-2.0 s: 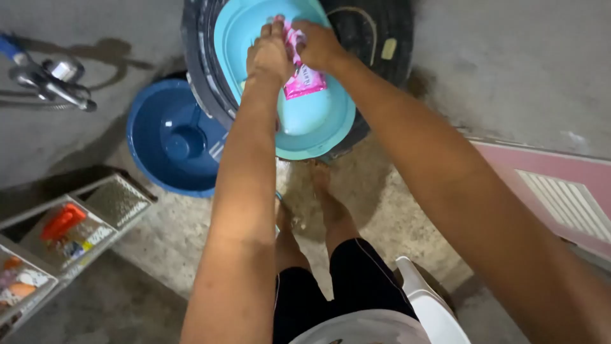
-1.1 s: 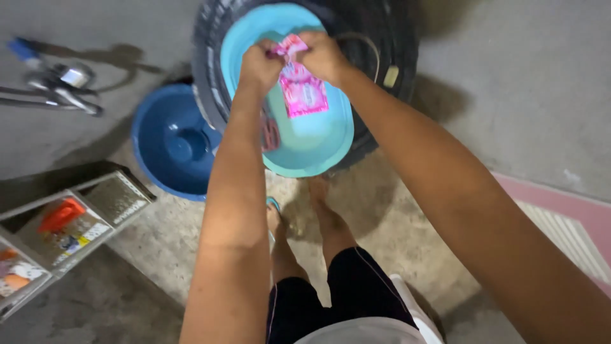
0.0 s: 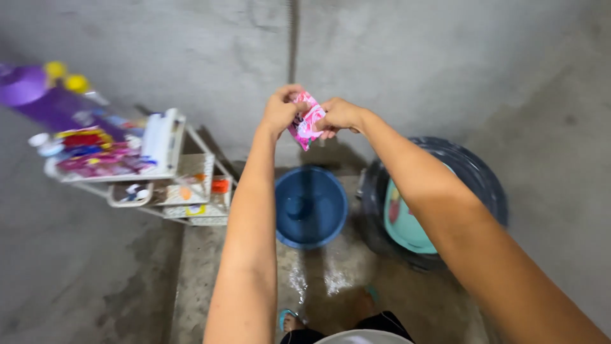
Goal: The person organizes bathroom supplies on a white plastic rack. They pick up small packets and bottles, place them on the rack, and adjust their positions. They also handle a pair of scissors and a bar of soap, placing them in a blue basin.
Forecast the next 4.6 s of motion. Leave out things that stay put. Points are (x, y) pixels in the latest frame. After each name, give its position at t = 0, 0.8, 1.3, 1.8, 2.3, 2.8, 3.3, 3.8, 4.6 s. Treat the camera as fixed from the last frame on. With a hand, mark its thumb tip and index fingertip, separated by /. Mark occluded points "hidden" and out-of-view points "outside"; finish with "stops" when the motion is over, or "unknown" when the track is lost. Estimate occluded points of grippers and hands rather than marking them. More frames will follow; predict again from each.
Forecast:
light pink 3X sachet: (306, 120) (116, 174) (52, 166) (49, 159) (47, 160) (27, 173) (67, 168) (46, 172) (44, 165)
left hand: (310, 106)/(305, 92) (180, 143)/(171, 124) (121, 144)/(127, 138) (126, 137)/(132, 133) (133, 141)/(139, 135) (130, 155)/(135, 152) (132, 151)/(141, 150) (136, 155)/(141, 145) (141, 149)/(144, 151)
right hand: (313, 130)/(311, 124) (194, 141)/(187, 132) (146, 134)/(144, 130) (156, 139)/(154, 136) (154, 140)/(155, 136) (154, 154)/(164, 154) (177, 159)/(181, 155) (159, 156)/(164, 152) (169, 151)/(178, 146)

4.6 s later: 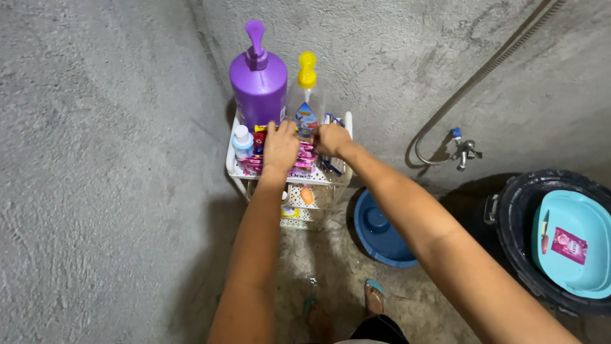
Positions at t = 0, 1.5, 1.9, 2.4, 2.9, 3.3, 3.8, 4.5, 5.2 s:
light pink 3X sachet: (305, 150) (294, 157) stops
magenta Downy sachet: (569, 246) (569, 246) (569, 246) (569, 246) (569, 246) (539, 233) (531, 236) (540, 214) (521, 170)
left hand: (296, 141)/(295, 143) (406, 148)/(410, 142) (471, 179)/(474, 172) (546, 202)/(550, 199) (567, 213)/(572, 208) (528, 228)/(537, 220) (520, 232)/(529, 223) (530, 215)/(533, 211) (510, 154)/(504, 153)
right hand: (313, 147)/(317, 142) (429, 135)/(422, 135) (525, 164)/(508, 153) (590, 204)/(585, 189) (604, 217)/(593, 204) (549, 231)/(545, 220) (541, 234)/(545, 219) (546, 217)/(542, 214) (524, 176)/(517, 171)

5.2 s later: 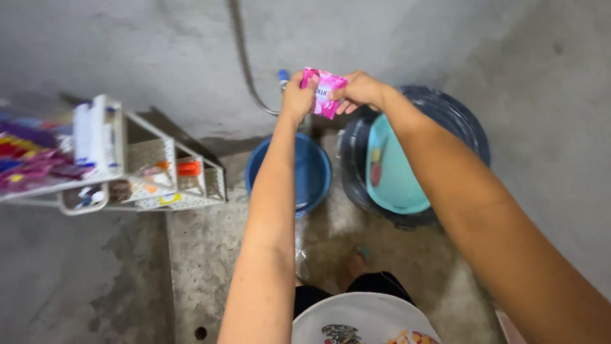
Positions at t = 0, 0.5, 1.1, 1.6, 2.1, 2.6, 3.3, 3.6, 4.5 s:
magenta Downy sachet: (323, 93) (216, 119) (119, 151) (62, 141) (61, 141) (71, 141) (92, 147) (88, 145) (95, 142)
left hand: (317, 77)/(316, 77) (202, 111)/(201, 106) (101, 143)/(102, 139) (49, 135)/(50, 131) (48, 132)/(55, 129) (51, 141)/(59, 130) (63, 142)/(73, 133) (69, 142)/(74, 132) (65, 129)/(77, 135)
right hand: (329, 97)/(328, 92) (228, 114)/(230, 112) (129, 144)/(138, 145) (77, 137)/(87, 141) (75, 137)/(85, 138) (91, 138)/(99, 137) (120, 147)/(128, 139) (110, 142)/(116, 138) (110, 131)/(110, 133)

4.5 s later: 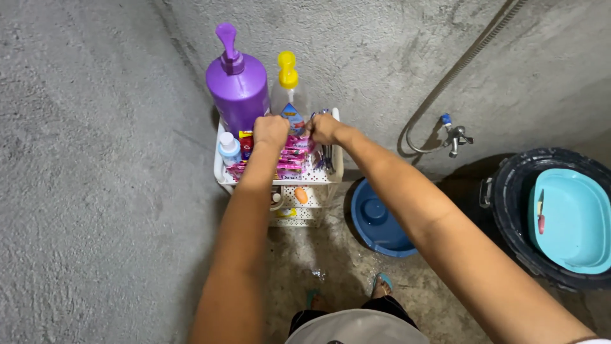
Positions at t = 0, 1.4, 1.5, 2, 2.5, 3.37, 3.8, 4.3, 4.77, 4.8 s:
cream soap bar: (539, 207) (539, 207) (539, 207) (539, 207) (539, 207) (539, 207) (539, 203) (538, 198) (458, 182) (451, 185)
left hand: (279, 126)/(281, 133) (327, 141)/(326, 139) (334, 137)/(332, 136) (405, 152)/(403, 144) (510, 177)/(520, 164) (522, 225)/(522, 218) (526, 245)/(526, 243) (511, 202)/(492, 207) (444, 181)/(438, 189) (436, 183)/(430, 190)
right hand: (310, 137)/(306, 138) (342, 138)/(332, 134) (349, 128)/(340, 121) (418, 138)/(410, 133) (532, 170)/(519, 167) (537, 208)/(529, 197) (518, 220)/(515, 206) (530, 204)/(537, 190) (451, 193)/(455, 177) (443, 195)/(448, 178)

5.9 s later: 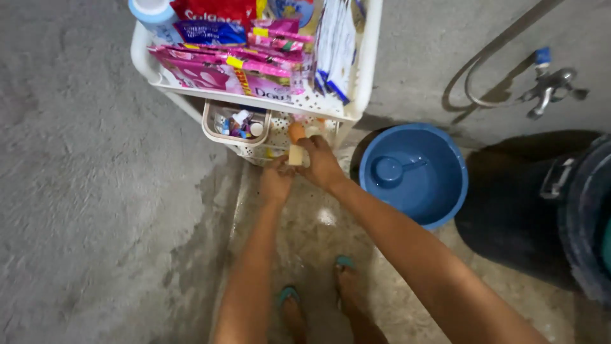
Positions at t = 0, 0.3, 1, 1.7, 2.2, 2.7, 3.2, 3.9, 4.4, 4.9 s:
cream soap bar: (296, 155) (290, 129) (268, 118) stops
light orange oval soap: (296, 132) (296, 132) (290, 125) (285, 119) (275, 121) stops
small pink soap piece: (298, 118) (298, 118) (298, 118) (298, 118) (298, 118) (297, 106) (289, 117) (290, 125) (282, 126) (282, 126)
left hand: (291, 166)/(286, 157) (281, 164)/(287, 138) (269, 156)/(271, 133) (281, 155)/(275, 130) (273, 155)/(274, 130) (277, 154)/(277, 129) (279, 153)/(275, 130) (273, 151)/(277, 130) (273, 156)/(278, 129) (272, 149)/(276, 126)
right hand: (297, 167)/(298, 143) (288, 142)/(300, 118) (279, 134)/(281, 114) (297, 124)/(303, 119) (314, 108)/(306, 89) (302, 110)/(304, 104) (301, 124)/(299, 116) (310, 118)/(309, 117) (316, 115)/(317, 109) (316, 116)/(325, 110)

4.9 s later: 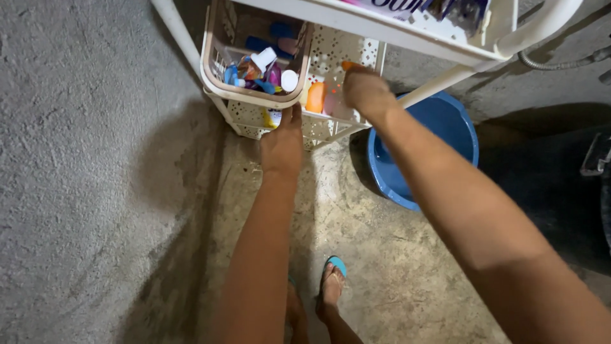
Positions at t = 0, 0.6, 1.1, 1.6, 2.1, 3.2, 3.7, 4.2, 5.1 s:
dark orange soap sliver: (349, 66) (349, 66) (347, 92) hidden hidden hidden (364, 85) stops
yellow Surf sachet: (272, 118) (272, 118) (272, 118) (272, 118) (272, 118) (272, 118) (276, 102) (265, 99) (281, 119)
red-orange scrub brush: hidden hidden hidden hidden hidden hidden (326, 96) (315, 90) (305, 126)
left hand: (289, 137)/(295, 108) (289, 139)/(296, 110) (289, 140)/(296, 110) (312, 137)/(320, 113) (307, 139)/(300, 105) (258, 134)/(237, 113) (279, 134)/(273, 122) (272, 132)/(274, 118) (297, 158)/(291, 147)
right hand: (345, 99)/(353, 93) (352, 114)/(356, 102) (354, 104)/(343, 69) (339, 104)/(337, 89) (311, 97)/(308, 98) (319, 86)/(314, 92) (287, 114)/(290, 107) (305, 113)/(308, 99) (307, 129)/(312, 128)

